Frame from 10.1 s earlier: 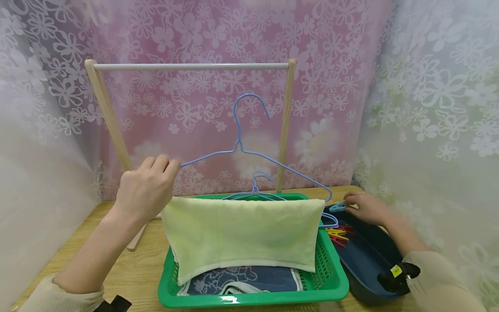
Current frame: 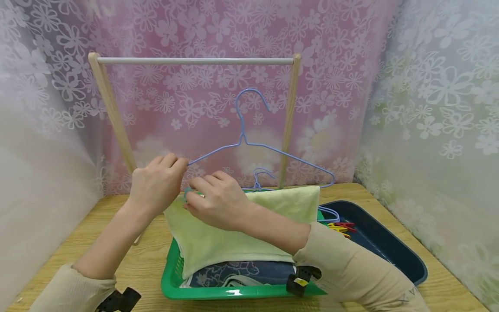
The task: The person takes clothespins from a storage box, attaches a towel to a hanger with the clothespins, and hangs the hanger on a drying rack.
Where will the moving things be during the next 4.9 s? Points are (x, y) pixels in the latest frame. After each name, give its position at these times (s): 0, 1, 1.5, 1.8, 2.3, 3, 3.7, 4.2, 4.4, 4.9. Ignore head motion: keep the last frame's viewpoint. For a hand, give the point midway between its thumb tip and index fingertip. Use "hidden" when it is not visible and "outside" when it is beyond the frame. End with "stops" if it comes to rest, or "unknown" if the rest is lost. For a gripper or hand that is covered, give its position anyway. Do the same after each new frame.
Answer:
pale yellow towel: (242, 237) (244, 227) (244, 228) (244, 227) (244, 228) (244, 229) stops
right hand: (197, 197) (240, 183) (269, 177) (286, 174) (315, 173) (339, 170) (349, 179) (343, 192) (343, 196) (346, 206)

